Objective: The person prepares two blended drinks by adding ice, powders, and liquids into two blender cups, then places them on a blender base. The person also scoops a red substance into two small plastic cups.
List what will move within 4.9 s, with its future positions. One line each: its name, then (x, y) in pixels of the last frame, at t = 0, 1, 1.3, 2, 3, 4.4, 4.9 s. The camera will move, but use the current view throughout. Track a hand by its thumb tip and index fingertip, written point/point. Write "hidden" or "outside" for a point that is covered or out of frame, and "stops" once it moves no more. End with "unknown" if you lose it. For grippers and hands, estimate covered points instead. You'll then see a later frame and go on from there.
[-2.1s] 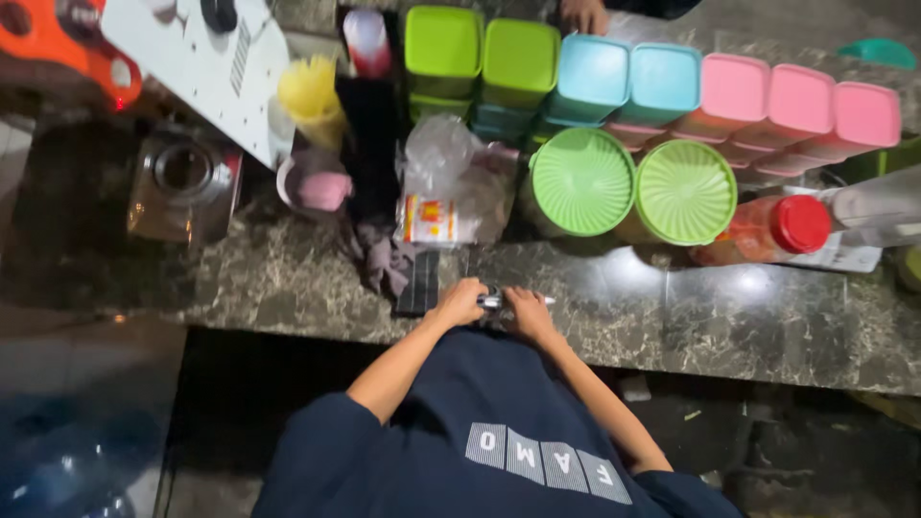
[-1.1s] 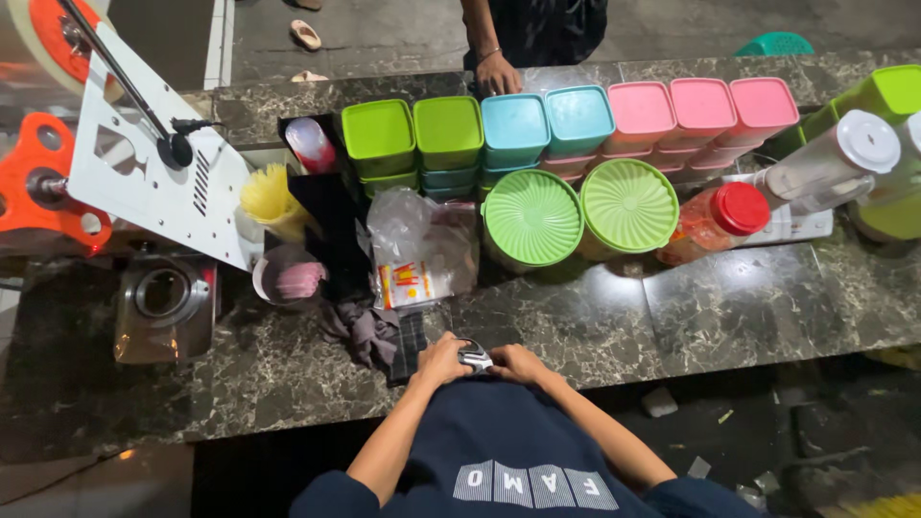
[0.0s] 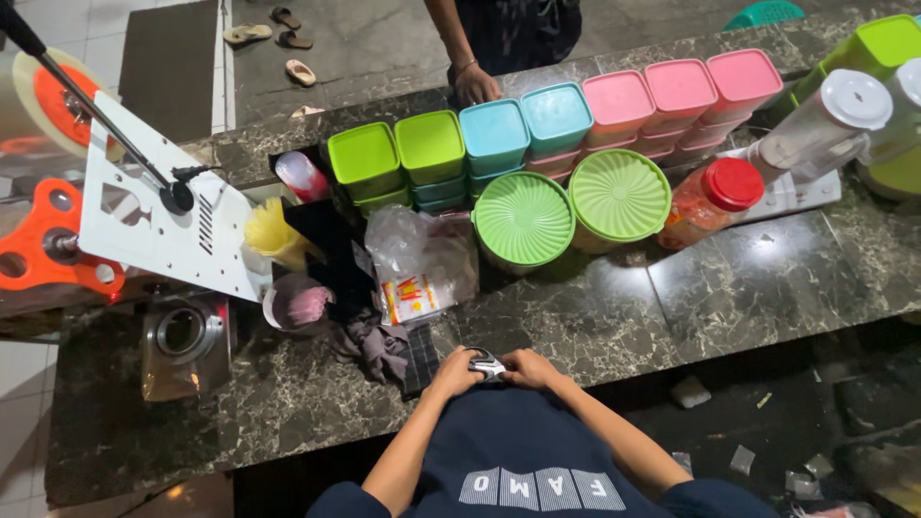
black-handled scissors: (486, 366) (495, 364) (496, 359) (497, 330) hidden hidden hidden
left hand: (487, 375)/(486, 351) (495, 376)/(486, 350) (499, 363)/(501, 344) (505, 337)/(482, 323) outside outside unknown
right hand: (496, 375)/(489, 361) (505, 374)/(499, 359) (502, 367)/(496, 357) (675, 383)/(674, 372) outside unknown

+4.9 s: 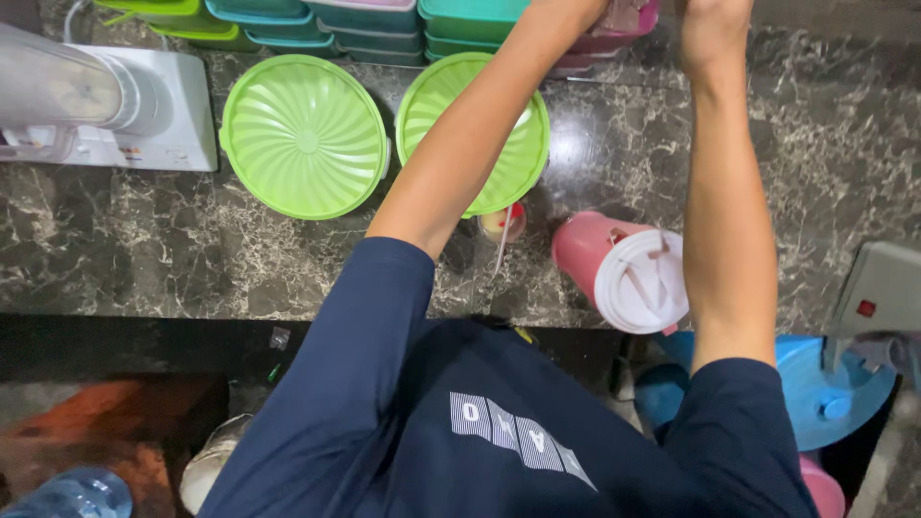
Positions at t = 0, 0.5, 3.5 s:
small clear packet of brown powder: hidden (482, 17) (131, 267)

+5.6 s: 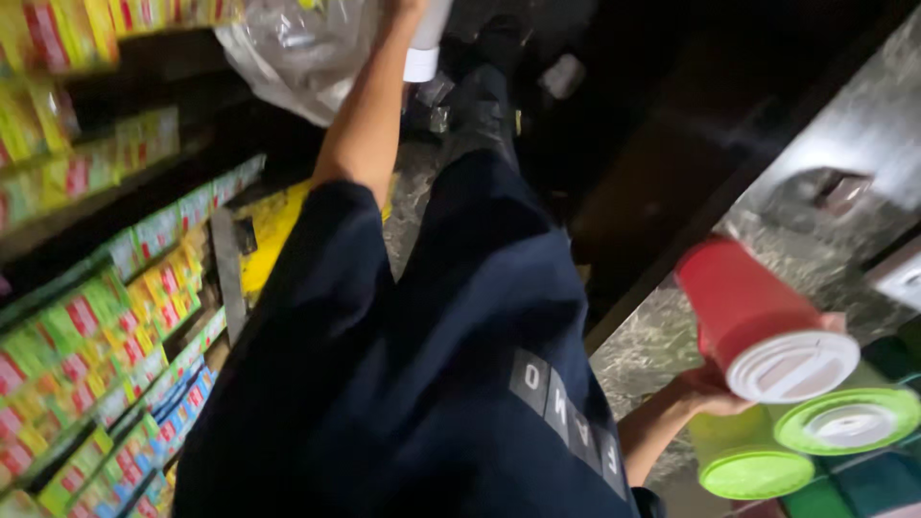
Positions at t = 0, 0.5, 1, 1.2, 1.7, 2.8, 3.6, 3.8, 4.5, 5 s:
pink pitcher with white lid: (763, 319) (777, 325) (804, 289) (826, 261) (817, 167) (729, 186) (804, 402) (916, 409) (797, 333) outside
small clear packet of brown powder: (842, 190) (842, 190) (842, 190) (842, 190) (842, 190) (842, 190) (842, 190) (842, 190) (842, 190) (812, 191)
right hand: (772, 391)/(788, 361) (786, 388)/(775, 372) (795, 340)/(846, 346) (905, 333)/(911, 328) outside/(874, 283) (771, 257)/(749, 264) (790, 494)/(744, 478) (869, 486)/(811, 465) (722, 380)/(736, 368) (792, 172)/(810, 185)

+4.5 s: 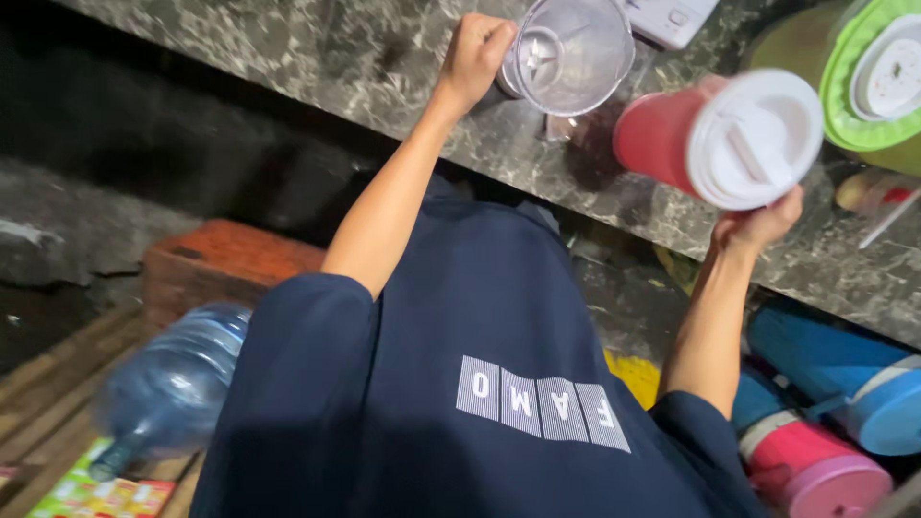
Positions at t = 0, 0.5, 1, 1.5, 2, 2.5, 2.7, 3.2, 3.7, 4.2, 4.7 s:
clear blender cup: (567, 52) outside outside outside outside outside outside (545, 0) outside (559, 8) (551, 19)
pink pitcher with white lid: (722, 140) (745, 116) stops
small clear packet of brown powder: (563, 127) (561, 121) (475, 84) (417, 52) (476, 41) (598, 56) (649, 26) outside (582, 10) (555, 31) (543, 30)
left hand: (514, 24)/(493, 47) (445, 68)/(446, 68) (461, 90)/(466, 83) (419, 51)/(420, 56) (458, 49)/(452, 52) (590, 16)/(609, 11) outside (497, 42)/(492, 35) (503, 35)/(501, 1) (558, 27)/(557, 6) (520, 33)/outside
right hand: (799, 175)/(786, 154) (542, 139)/(556, 123) (480, 97)/(481, 69) (417, 71)/(417, 58) (485, 32)/(488, 34) (635, 75)/(604, 53) (671, 45)/(658, 43) outside (590, 17)/outside (551, 43)/(566, 27) (541, 45)/(551, 38)

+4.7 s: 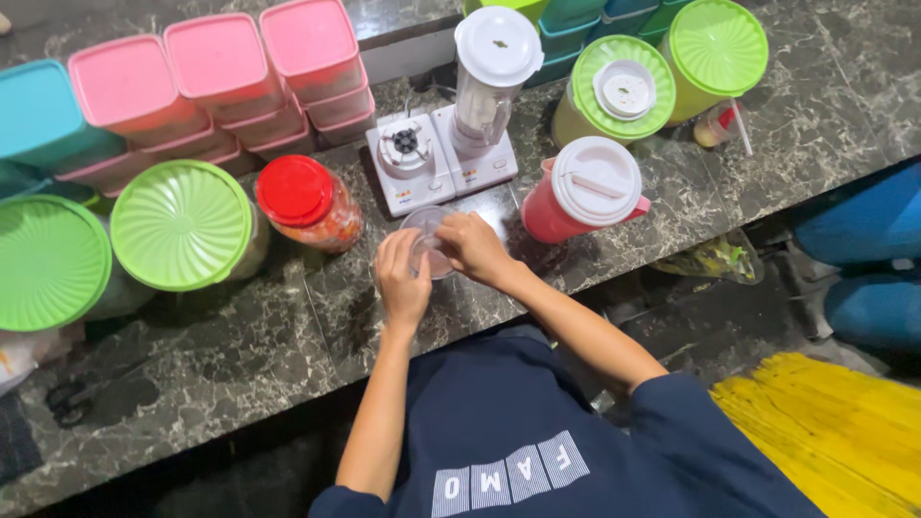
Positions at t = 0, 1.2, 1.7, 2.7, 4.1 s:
clear blender cup: (430, 242) (420, 224) stops
clear blender cup: (485, 101) (485, 101) (486, 82) (492, 302) (546, 239)
white blender lid: (498, 46) (498, 46) (495, 32) (504, 236) (473, 235)
pink pitcher with white lid: (584, 189) (584, 189) (584, 189) (584, 189) (643, 191)
small clear packet of brown powder: (436, 243) (639, 225) (647, 212) (667, 177) hidden
left hand: (425, 256)/(413, 232) (493, 203)/(464, 190) (494, 89)/(490, 97) (498, 337)/(493, 339) (554, 277)/(547, 270)
right hand: (442, 250)/(444, 243) (644, 216)/(641, 220) (689, 120)/(692, 105) (516, 208)/(492, 209) (684, 150)/(710, 174)

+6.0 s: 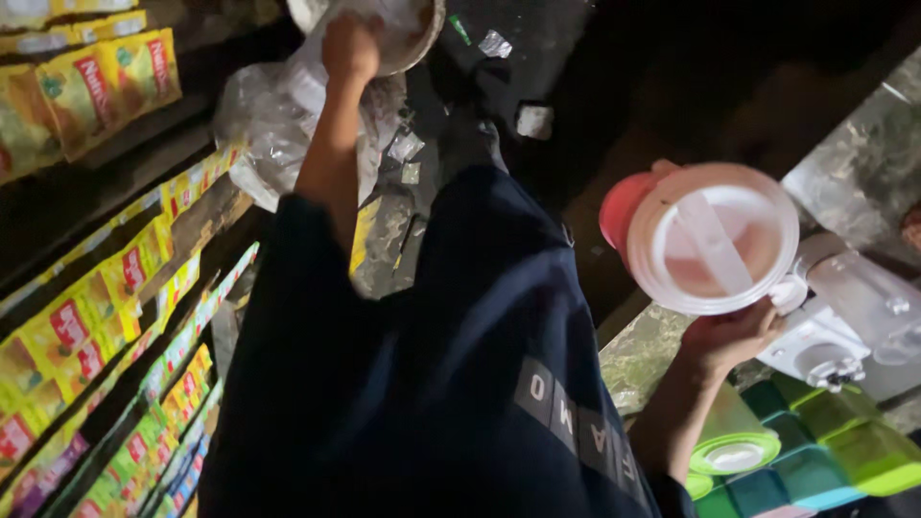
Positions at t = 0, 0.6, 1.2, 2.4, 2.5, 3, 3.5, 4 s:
clear blender cup: (338, 50) (650, 121) (504, 24) (669, 300) (675, 345) (659, 352) (676, 358) (677, 361)
pink pitcher with white lid: (702, 237) (753, 255) (660, 175) (652, 440) (651, 457) (647, 445) (607, 409) (655, 425)
left hand: outside/(365, 8) (583, 157)/(591, 142) (482, 51)/(485, 45) (669, 265)/(647, 246) (681, 311)/(663, 294) (682, 332)/(669, 316) (708, 339)/(703, 327) (746, 228)/(783, 212)
right hand: (732, 288)/(741, 289) (845, 334)/(782, 342) (732, 238)/(710, 230) (651, 511)/(653, 483) outside/(647, 499) (657, 498)/(626, 495) (597, 451)/(588, 445) (618, 405)/(623, 402)

